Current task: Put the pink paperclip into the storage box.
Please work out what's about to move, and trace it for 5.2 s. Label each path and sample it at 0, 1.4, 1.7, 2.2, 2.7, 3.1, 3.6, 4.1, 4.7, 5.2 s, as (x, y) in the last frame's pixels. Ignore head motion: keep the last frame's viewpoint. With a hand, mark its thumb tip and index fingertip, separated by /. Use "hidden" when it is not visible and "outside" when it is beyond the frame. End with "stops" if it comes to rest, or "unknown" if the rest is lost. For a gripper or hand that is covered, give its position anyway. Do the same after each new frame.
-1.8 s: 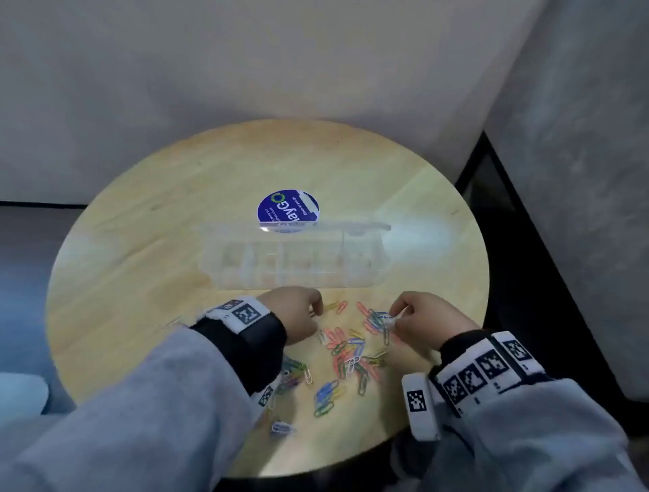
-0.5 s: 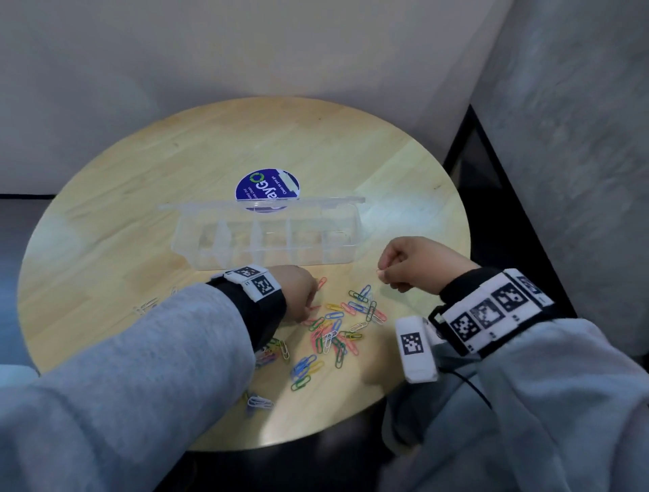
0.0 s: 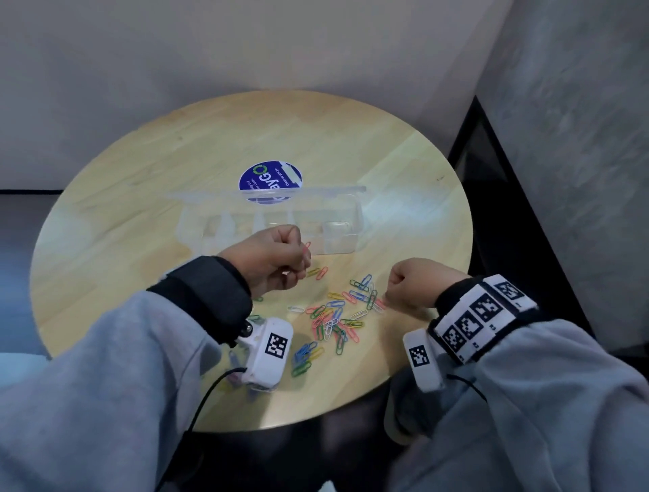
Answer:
bunch of pink paperclips: (306, 246) hidden hidden hidden hidden hidden (296, 292) hidden hidden (306, 257)
bunch of pink paperclips: (380, 303) hidden hidden hidden hidden hidden hidden hidden hidden (362, 265)
left hand: (301, 269)/(290, 253) (303, 285)/(325, 274) (300, 280)/(330, 275) (312, 300)/(315, 294) (314, 310)/(311, 305) (309, 304)/(302, 297) (299, 282)/(319, 285) (324, 316)/(320, 309) (310, 309)/(313, 310) (295, 261)/(300, 259)
right hand: (390, 297)/(397, 297) (371, 275)/(368, 272) (375, 273)/(369, 274) (351, 290)/(354, 272) (346, 295)/(355, 289) (352, 293)/(353, 295) (361, 287)/(352, 283) (368, 324)/(375, 322) (358, 319)/(358, 323) (358, 276)/(354, 272)

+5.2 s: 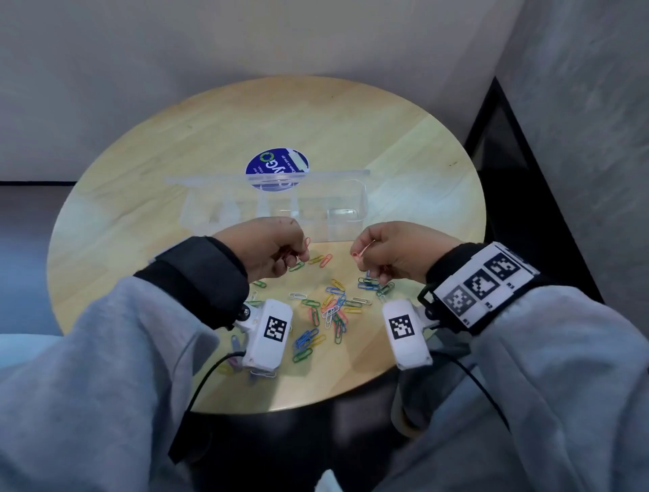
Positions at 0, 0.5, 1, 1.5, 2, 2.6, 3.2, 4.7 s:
bunch of pink paperclips: (306, 242) (280, 261) hidden hidden hidden (307, 278) (279, 275) hidden
bunch of pink paperclips: (363, 251) (373, 281) hidden hidden hidden hidden hidden hidden
left hand: (296, 247)/(299, 244) (288, 246)/(295, 249) (305, 310)/(314, 307) (316, 313)/(320, 303) (295, 302)/(295, 301) (300, 289)/(291, 278) (285, 258)/(287, 267) (314, 282)/(307, 279)
right hand: (360, 263)/(356, 259) (355, 272)/(350, 271) (343, 300)/(327, 302) (340, 293)/(334, 289) (341, 290)/(339, 289) (336, 288)/(329, 289) (336, 285)/(345, 286) (342, 313)/(347, 314)

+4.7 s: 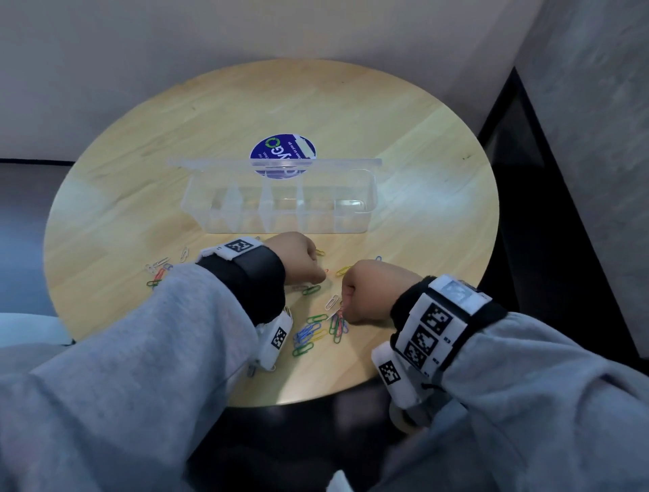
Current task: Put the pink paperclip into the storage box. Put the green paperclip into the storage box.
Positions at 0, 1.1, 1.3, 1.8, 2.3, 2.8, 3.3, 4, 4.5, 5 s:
bunch of pink paperclips: hidden (285, 256) (283, 258) hidden hidden hidden (330, 226) (339, 200) (349, 207) (349, 207)
bunch of pink paperclips: hidden hidden hidden hidden hidden hidden (385, 217) (356, 209) stops
left hand: (318, 275)/(310, 271) (306, 242)/(302, 261) (306, 243)/(303, 259) (316, 269)/(319, 270) (335, 313)/(341, 305) (332, 311)/(327, 303) (323, 233)/(317, 222) (345, 185)/(351, 175) (338, 239)/(339, 239) (313, 283)/(316, 277)
right hand: (345, 308)/(350, 310) (332, 328)/(340, 310) (339, 312)/(340, 311) (329, 287)/(336, 290) (370, 281)/(373, 283) (359, 268)/(369, 269) (383, 209)/(369, 202) (378, 188)/(362, 176) (375, 246)/(384, 250) (364, 295)/(388, 293)

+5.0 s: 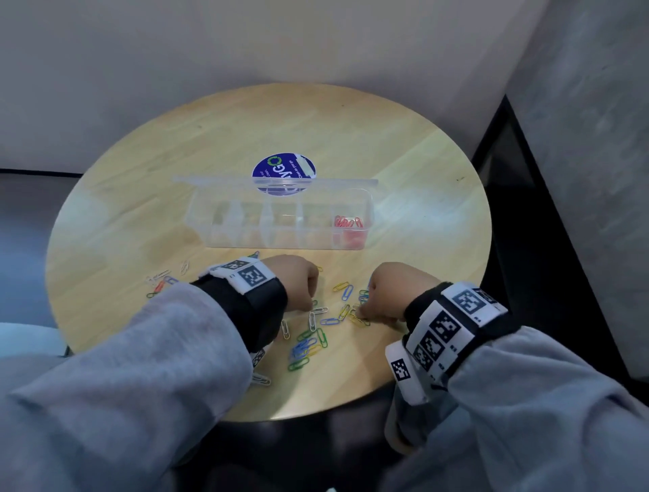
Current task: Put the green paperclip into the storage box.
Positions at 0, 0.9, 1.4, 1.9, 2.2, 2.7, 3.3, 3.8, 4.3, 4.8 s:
bunch of green paperclips: hidden (301, 288) hidden hidden hidden (293, 281) hidden hidden hidden (240, 298)
bunch of green paperclips: hidden hidden hidden hidden hidden (398, 280) hidden hidden (367, 302) hidden
left hand: (310, 298)/(314, 291) (317, 282)/(315, 276) (349, 310)/(364, 308) (356, 319)/(366, 317) (347, 314)/(347, 313) (313, 279)/(313, 268) (314, 299)/(312, 302) (314, 329)/(305, 322) (300, 324)/(297, 322) (251, 291)/(252, 292)
right hand: (360, 310)/(383, 309) (409, 275)/(399, 285) (396, 295)/(376, 291) (384, 297)/(378, 292) (387, 284)/(389, 284) (388, 266)/(376, 275) (367, 287)/(364, 285) (360, 290)/(363, 287) (354, 293)/(344, 298) (328, 332)/(333, 329)

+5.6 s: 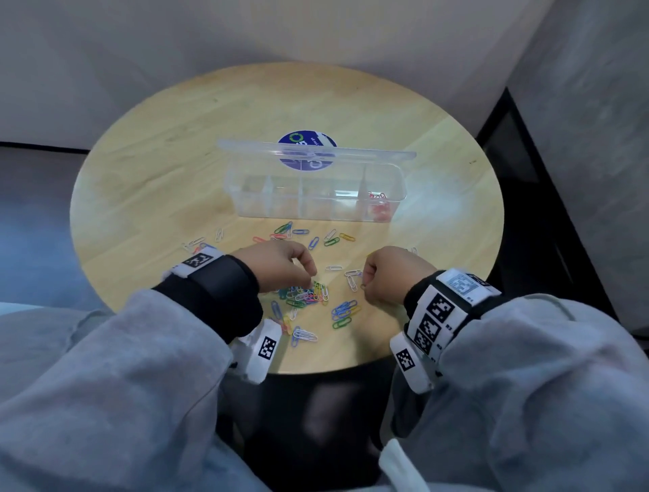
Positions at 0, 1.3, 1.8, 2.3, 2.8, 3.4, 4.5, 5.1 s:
bunch of green paperclips: hidden (292, 281) (295, 278) (288, 263) (279, 246) hidden (318, 275) (286, 218)
bunch of green paperclips: hidden hidden hidden hidden (370, 260) hidden hidden (371, 210)
left hand: (314, 284)/(315, 276) (294, 300)/(300, 293) (300, 296)/(302, 289) (295, 294)/(293, 296) (282, 237)/(277, 229) (303, 269)/(307, 270) (316, 277)/(310, 274) (300, 205)/(316, 194)
right hand: (372, 283)/(366, 285) (347, 317)/(352, 311) (342, 320)/(330, 315) (344, 304)/(348, 308) (355, 254)/(343, 244) (346, 247)/(339, 243) (343, 255)/(348, 251) (367, 197)/(358, 193)

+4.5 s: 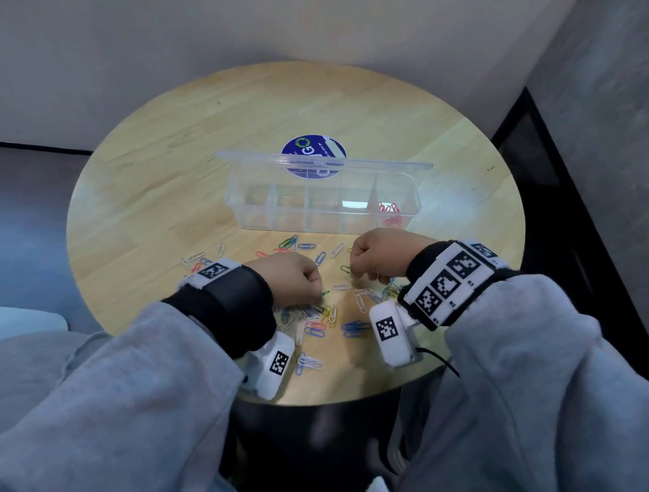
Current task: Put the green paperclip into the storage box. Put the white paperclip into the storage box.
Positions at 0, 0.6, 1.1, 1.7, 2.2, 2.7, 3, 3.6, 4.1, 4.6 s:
bunch of green paperclips: (324, 293) (290, 234) (335, 192) (356, 208) stops
bunch of green paperclips: hidden (382, 225) (384, 191) (364, 211) stops
bunch of white paperclips: hidden hidden hidden hidden hidden hidden (342, 276) hidden hidden (363, 301)
white paperclip: hidden hidden hidden hidden (432, 298) hidden hidden hidden hidden (422, 272)
left hand: (322, 299)/(316, 296) (305, 222)/(323, 211) (338, 172)/(355, 171) (342, 200)/(360, 191) (335, 281)/(341, 274) (336, 291)/(339, 291) (346, 274)/(365, 265) (354, 302)/(362, 281) (364, 303)/(363, 296) (357, 307)/(356, 306)
right hand: (351, 274)/(357, 271) (378, 213)/(369, 210) (395, 184)/(387, 169) (403, 200)/(390, 197) (442, 270)/(439, 269) (432, 287)/(430, 272) (435, 278)/(431, 271) (440, 285)/(432, 287) (436, 284)/(442, 288) (425, 278)/(423, 275)

